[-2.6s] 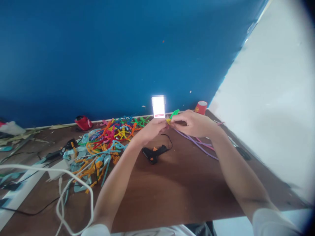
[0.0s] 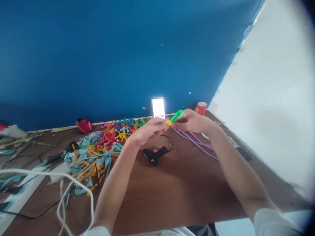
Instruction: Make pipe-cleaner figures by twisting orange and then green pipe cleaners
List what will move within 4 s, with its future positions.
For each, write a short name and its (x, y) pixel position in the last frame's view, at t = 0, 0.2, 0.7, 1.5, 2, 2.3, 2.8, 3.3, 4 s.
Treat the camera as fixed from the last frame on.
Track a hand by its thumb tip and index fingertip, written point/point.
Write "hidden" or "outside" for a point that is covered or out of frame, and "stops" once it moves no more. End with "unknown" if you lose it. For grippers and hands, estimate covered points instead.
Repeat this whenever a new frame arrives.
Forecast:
green and yellow pipe-cleaner figure: (172, 120) (175, 129) (165, 122) (168, 130) (172, 120) (173, 131) (168, 115) (172, 133) (170, 113)
left hand: (171, 124)/(164, 131) (171, 133)/(164, 138) (166, 122)/(162, 128) (164, 133)/(160, 138) (168, 121)/(164, 131) (167, 134)/(162, 139) (164, 117)/(161, 125) (165, 134)/(161, 139) (166, 116)/(162, 125)
right hand: (170, 126)/(181, 130) (171, 128)/(175, 130) (167, 125)/(169, 124) (165, 126)/(170, 129) (170, 126)/(173, 131) (171, 124)/(172, 127) (168, 121)/(169, 126) (167, 127)/(170, 129) (168, 121)/(170, 124)

